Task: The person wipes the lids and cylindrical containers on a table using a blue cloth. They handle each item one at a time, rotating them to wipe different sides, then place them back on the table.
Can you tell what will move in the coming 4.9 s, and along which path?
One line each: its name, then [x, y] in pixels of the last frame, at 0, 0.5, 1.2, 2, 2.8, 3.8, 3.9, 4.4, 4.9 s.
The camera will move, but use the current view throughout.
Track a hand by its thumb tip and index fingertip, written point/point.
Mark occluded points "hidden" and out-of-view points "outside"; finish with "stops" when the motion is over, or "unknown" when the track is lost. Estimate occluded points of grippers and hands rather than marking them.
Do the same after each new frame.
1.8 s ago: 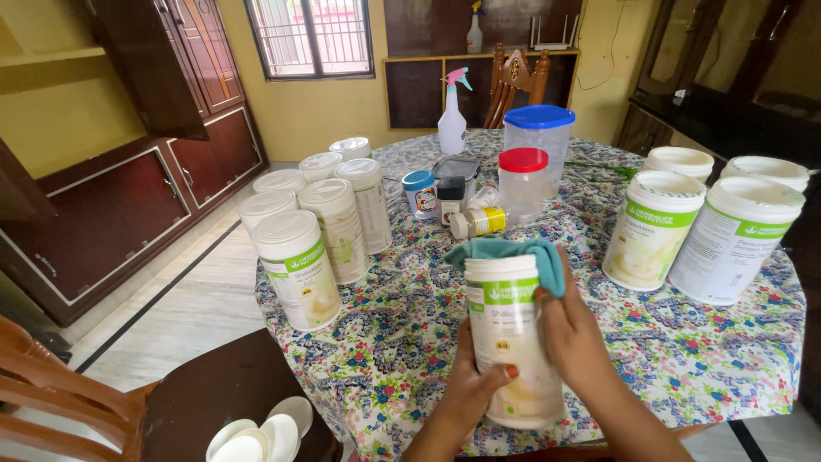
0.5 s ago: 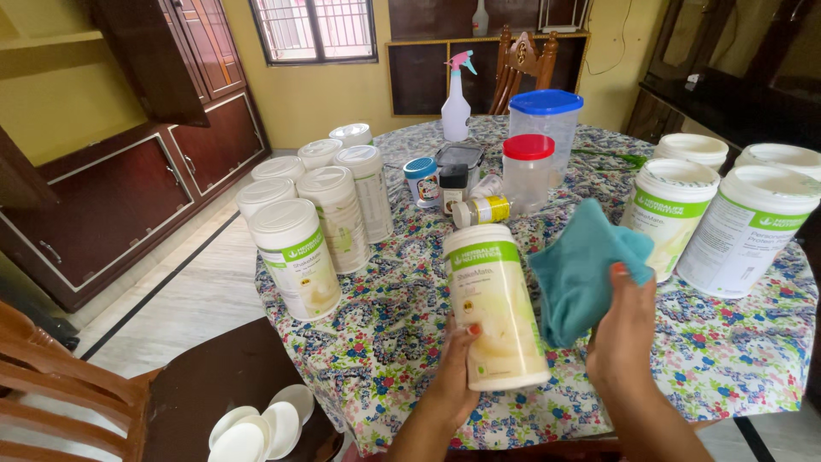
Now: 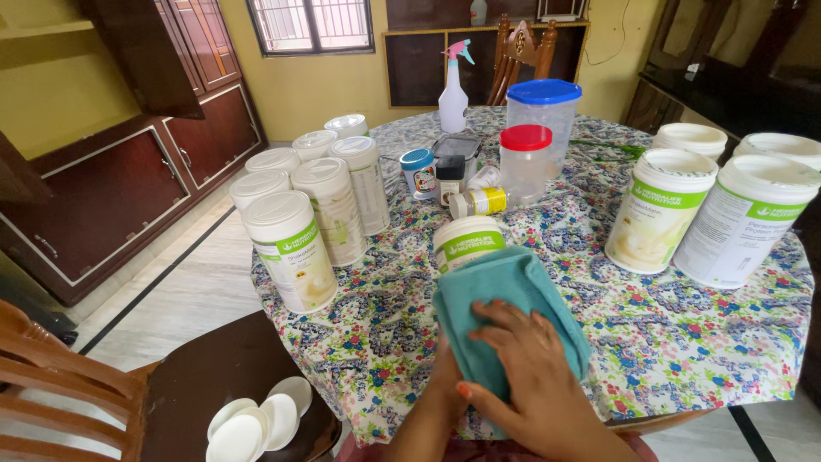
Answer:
white Herbalife container with green band: [484, 289] [506, 309] [507, 315] [514, 322] [513, 318] [498, 310] [480, 300] [507, 306] [504, 312]
blue cloth: [508, 321] [534, 270] [544, 269] [540, 247] [538, 246] [543, 314] [519, 315] [507, 367] [507, 385]
left hand: [440, 301]/[494, 287] [502, 330]/[480, 298] [505, 339]/[490, 298] [504, 341]/[490, 299] [496, 335]/[491, 300] [490, 331]/[478, 303] [473, 317]/[468, 299] [506, 346]/[504, 304] [463, 296]/[514, 283]
right hand: [466, 389]/[479, 334] [527, 272]/[538, 227] [513, 288]/[525, 236] [506, 297]/[522, 254] [522, 291]/[536, 239] [537, 335]/[545, 296] [523, 376]/[519, 322] [500, 356]/[518, 303] [458, 394]/[473, 318]

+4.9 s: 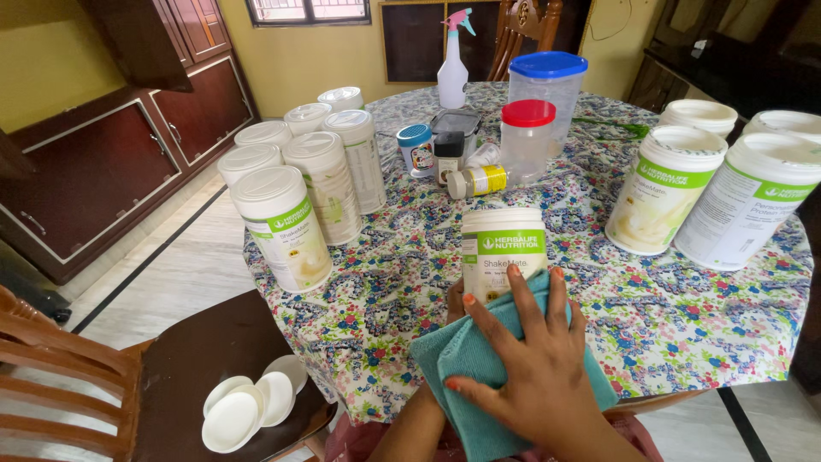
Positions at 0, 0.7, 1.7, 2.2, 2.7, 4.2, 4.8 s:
white Herbalife container with green band: [505, 293] [503, 293] [507, 300] [494, 284] [467, 275] [485, 287] [511, 318]
blue cloth: [508, 366] [502, 341] [513, 303] [535, 330] [524, 345] [501, 336] [552, 307]
left hand: [464, 276]/[517, 262] [466, 288]/[501, 276] [467, 297]/[495, 281] [478, 308]/[474, 280] [434, 287]/[474, 279] [475, 305]/[478, 282] [487, 322]/[504, 297]
right hand: [457, 375]/[474, 297] [503, 313]/[536, 257] [474, 302]/[480, 245] [511, 311]/[534, 248] [503, 364]/[497, 323] [479, 375]/[502, 293] [544, 276]/[561, 227]

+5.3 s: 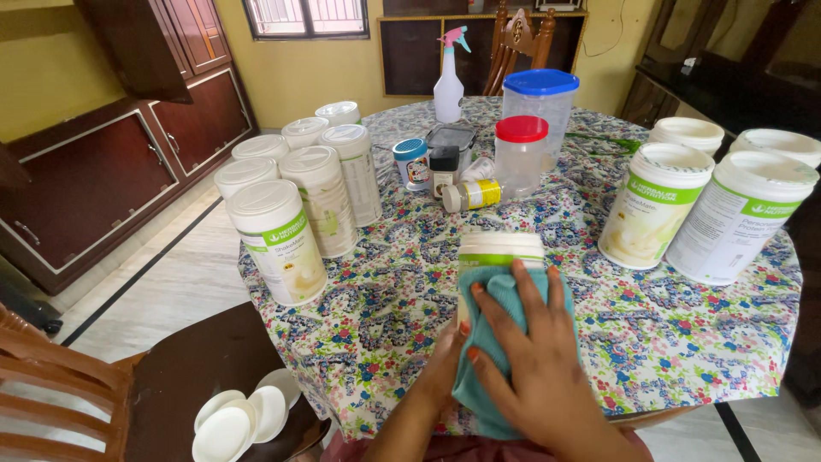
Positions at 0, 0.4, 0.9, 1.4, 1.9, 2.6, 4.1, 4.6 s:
white Herbalife container with green band: [499, 321] [521, 346] [512, 348] [445, 286] [489, 322] [471, 323] [469, 301] [472, 306]
blue cloth: [508, 341] [547, 314] [553, 312] [475, 350] [508, 295] [500, 343] [503, 355] [485, 321]
left hand: [459, 321]/[480, 303] [501, 349]/[507, 323] [484, 370]/[508, 319] [429, 303]/[439, 284] [453, 313]/[491, 311] [422, 318]/[476, 309] [459, 313]/[440, 280] [457, 315]/[445, 283]
right hand: [482, 350]/[486, 288] [526, 257]/[545, 241] [538, 255]/[544, 245] [463, 370]/[483, 310] [499, 279]/[511, 223] [499, 330]/[514, 267] [473, 373]/[480, 314] [474, 329]/[484, 274]

